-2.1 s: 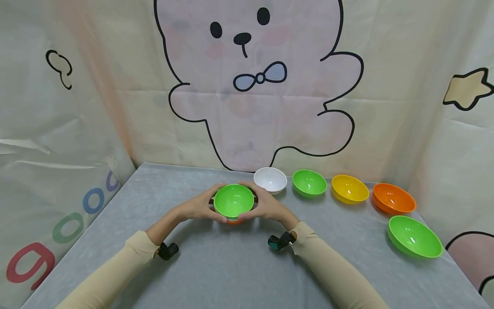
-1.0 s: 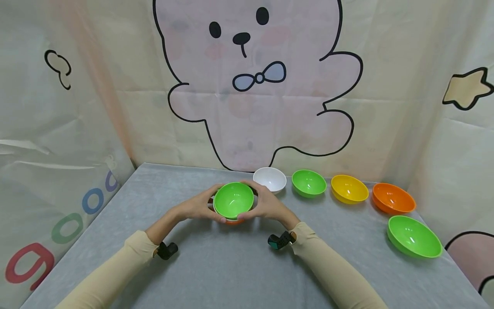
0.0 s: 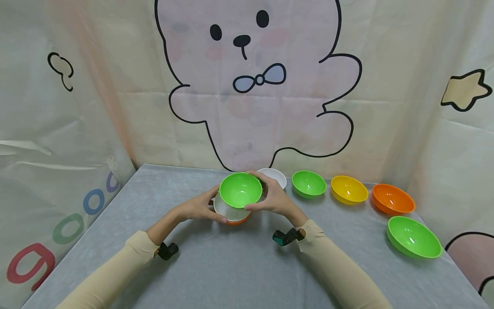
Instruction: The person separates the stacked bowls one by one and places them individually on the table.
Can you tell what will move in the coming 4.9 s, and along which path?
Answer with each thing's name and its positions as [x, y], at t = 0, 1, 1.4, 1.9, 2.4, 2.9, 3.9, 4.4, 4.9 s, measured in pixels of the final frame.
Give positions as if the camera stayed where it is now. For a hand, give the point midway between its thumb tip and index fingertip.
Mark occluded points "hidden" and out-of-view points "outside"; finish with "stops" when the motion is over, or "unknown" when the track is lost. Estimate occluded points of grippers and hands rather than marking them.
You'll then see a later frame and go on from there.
green plastic bowl: [241, 190] [264, 193] [274, 197] [292, 201] [303, 206] [318, 211] [346, 220] [353, 221] [356, 223]
right hand: [249, 191] [272, 193] [283, 197] [301, 202] [314, 207] [328, 212] [357, 220] [365, 220] [367, 220]

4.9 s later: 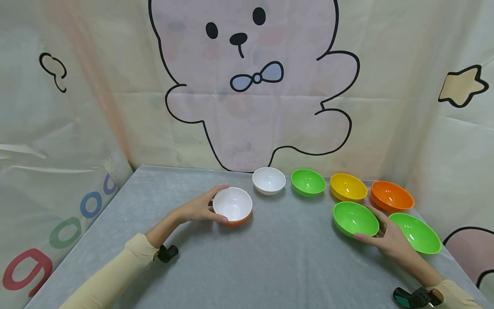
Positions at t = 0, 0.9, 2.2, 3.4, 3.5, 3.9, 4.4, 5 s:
right hand: [367, 218] [367, 209] [337, 187] [266, 190] [262, 191] [250, 196] [242, 203] [238, 205]

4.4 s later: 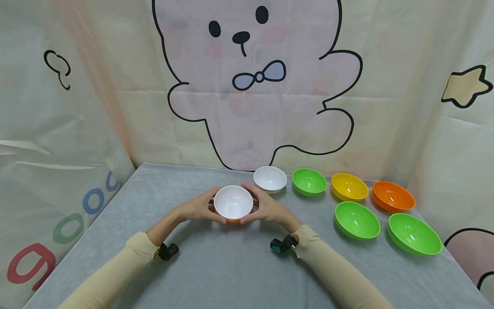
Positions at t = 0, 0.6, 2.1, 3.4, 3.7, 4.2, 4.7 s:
white plastic bowl: [233, 203] [233, 203] [255, 194] [290, 207] [295, 209] [302, 213] [306, 213]
right hand: [243, 202] [239, 203] [263, 195] [297, 206] [302, 208] [310, 212] [313, 212]

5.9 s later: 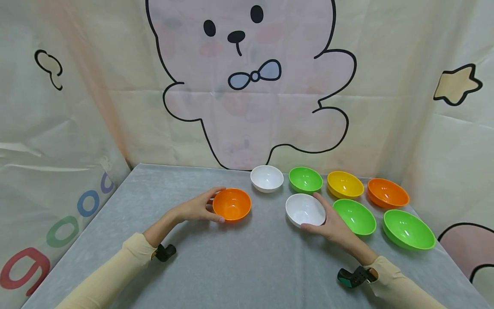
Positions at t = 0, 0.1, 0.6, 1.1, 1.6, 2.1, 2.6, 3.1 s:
orange plastic bowl: [232, 205] [232, 205] [232, 205] [232, 205] [232, 205] [232, 205] [234, 204] [249, 204]

